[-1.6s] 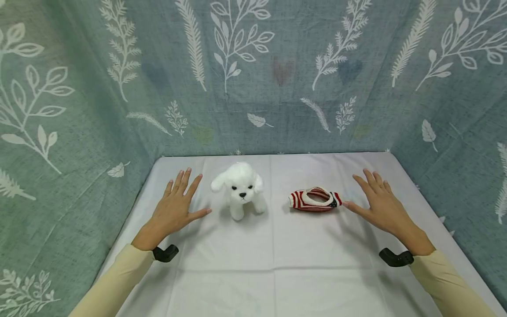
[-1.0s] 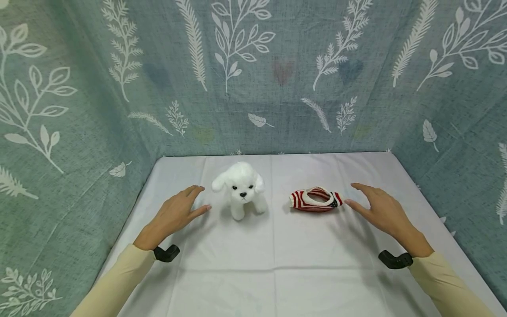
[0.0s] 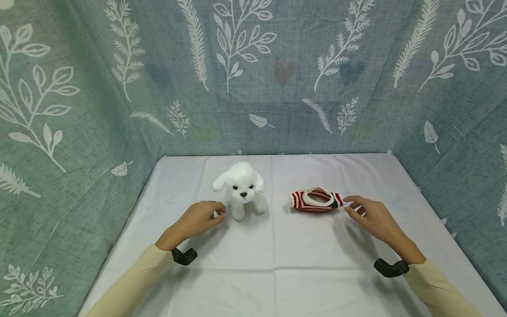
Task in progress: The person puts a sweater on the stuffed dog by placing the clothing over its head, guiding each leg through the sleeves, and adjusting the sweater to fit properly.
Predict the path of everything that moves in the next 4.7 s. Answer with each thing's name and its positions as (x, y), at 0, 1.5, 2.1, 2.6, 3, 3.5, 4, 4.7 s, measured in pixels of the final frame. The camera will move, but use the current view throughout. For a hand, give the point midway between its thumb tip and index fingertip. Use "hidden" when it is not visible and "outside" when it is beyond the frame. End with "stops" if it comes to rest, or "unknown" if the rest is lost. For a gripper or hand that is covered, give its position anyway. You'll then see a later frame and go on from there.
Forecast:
left hand: (219, 216) (257, 221) (276, 217) (289, 209) (296, 205) (303, 202) (306, 200) (307, 201)
right hand: (340, 205) (328, 209) (327, 207) (325, 206) (324, 205) (321, 204) stops

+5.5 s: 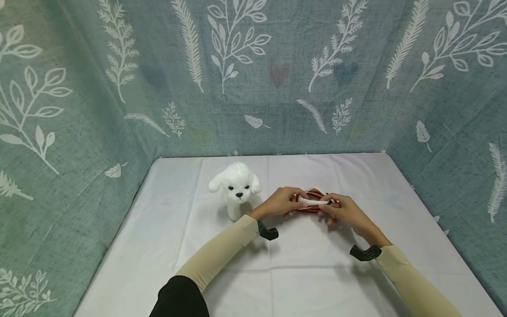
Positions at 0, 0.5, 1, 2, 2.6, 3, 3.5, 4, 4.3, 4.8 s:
red and white striped sweater: (312, 202) (311, 201) (310, 199) (312, 188) (307, 175) (299, 166) (287, 159) (273, 158) (265, 157) (251, 156)
left hand: (302, 204) (300, 200) (299, 198) (301, 188) (295, 175) (286, 168) (273, 161) (259, 158) (251, 158) (237, 157)
right hand: (314, 205) (314, 204) (313, 202) (317, 189) (313, 177) (305, 167) (293, 162) (278, 159) (271, 158) (256, 156)

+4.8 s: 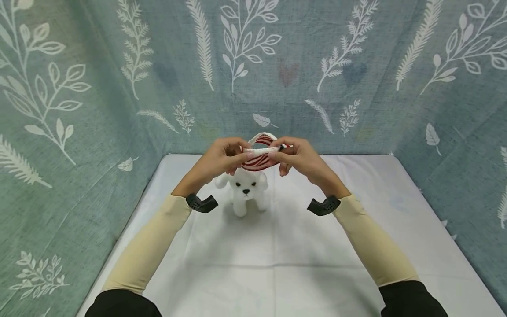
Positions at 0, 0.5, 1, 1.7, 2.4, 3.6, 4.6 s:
red and white striped sweater: (260, 153) (247, 156) (242, 164) (242, 167) (241, 178) (244, 181) (246, 183)
left hand: (246, 154) (234, 155) (227, 163) (228, 163) (233, 170) (230, 170) (233, 174)
right hand: (265, 153) (252, 156) (245, 164) (243, 162) (240, 169) (248, 166) (250, 169)

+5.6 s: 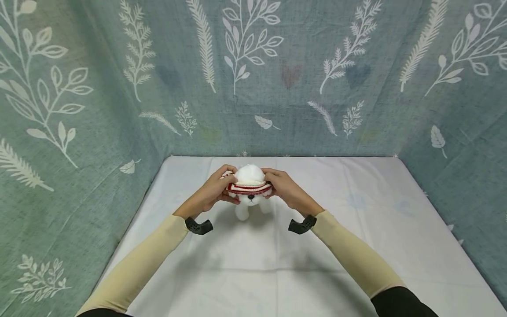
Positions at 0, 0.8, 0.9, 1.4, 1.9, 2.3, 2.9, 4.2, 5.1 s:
white stuffed dog: (250, 195) (250, 195) (251, 195) (250, 186) (249, 187) (250, 184) (250, 184) (250, 189) (251, 189)
red and white striped sweater: (249, 188) (249, 189) (249, 189) (249, 194) (249, 197) (250, 194) (250, 193) (250, 200) (251, 200)
left hand: (231, 177) (233, 178) (234, 178) (235, 182) (235, 185) (232, 182) (229, 183) (234, 188) (238, 186)
right hand: (255, 174) (252, 177) (253, 176) (251, 180) (252, 182) (253, 180) (254, 181) (253, 186) (251, 186)

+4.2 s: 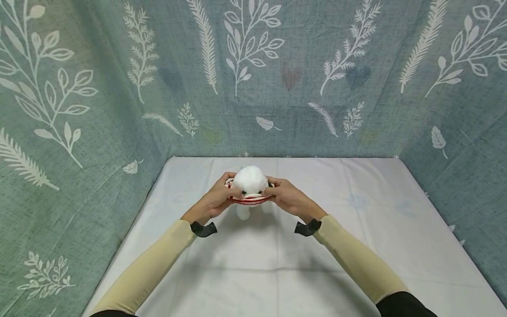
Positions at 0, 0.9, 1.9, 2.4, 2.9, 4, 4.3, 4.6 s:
right hand: (254, 186) (253, 186) (251, 188) (250, 190) (251, 190) (254, 192) (254, 194) (254, 197)

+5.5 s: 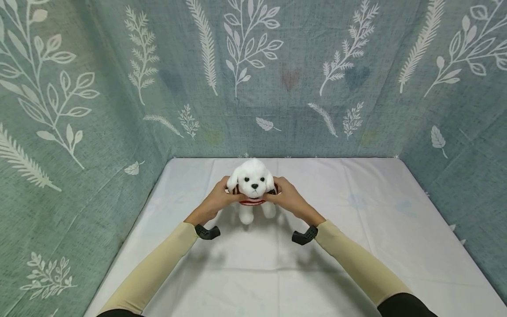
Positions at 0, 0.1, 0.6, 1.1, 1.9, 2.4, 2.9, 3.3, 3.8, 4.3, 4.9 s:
white stuffed dog: (253, 189) (254, 189) (258, 187) (260, 201) (262, 207) (262, 212) (263, 213) (262, 213) (263, 215) (263, 222) (263, 223)
red and white striped sweater: (252, 202) (253, 201) (256, 197) (260, 195) (262, 193) (260, 193) (262, 194) (262, 193) (270, 194) stops
left hand: (239, 189) (240, 188) (243, 188) (246, 192) (250, 192) (252, 196) (253, 197) (245, 199) (257, 193) (267, 211) (267, 211)
right hand: (255, 190) (255, 190) (257, 186) (261, 190) (263, 193) (261, 198) (262, 199) (269, 195) (268, 198) (271, 200) (274, 196)

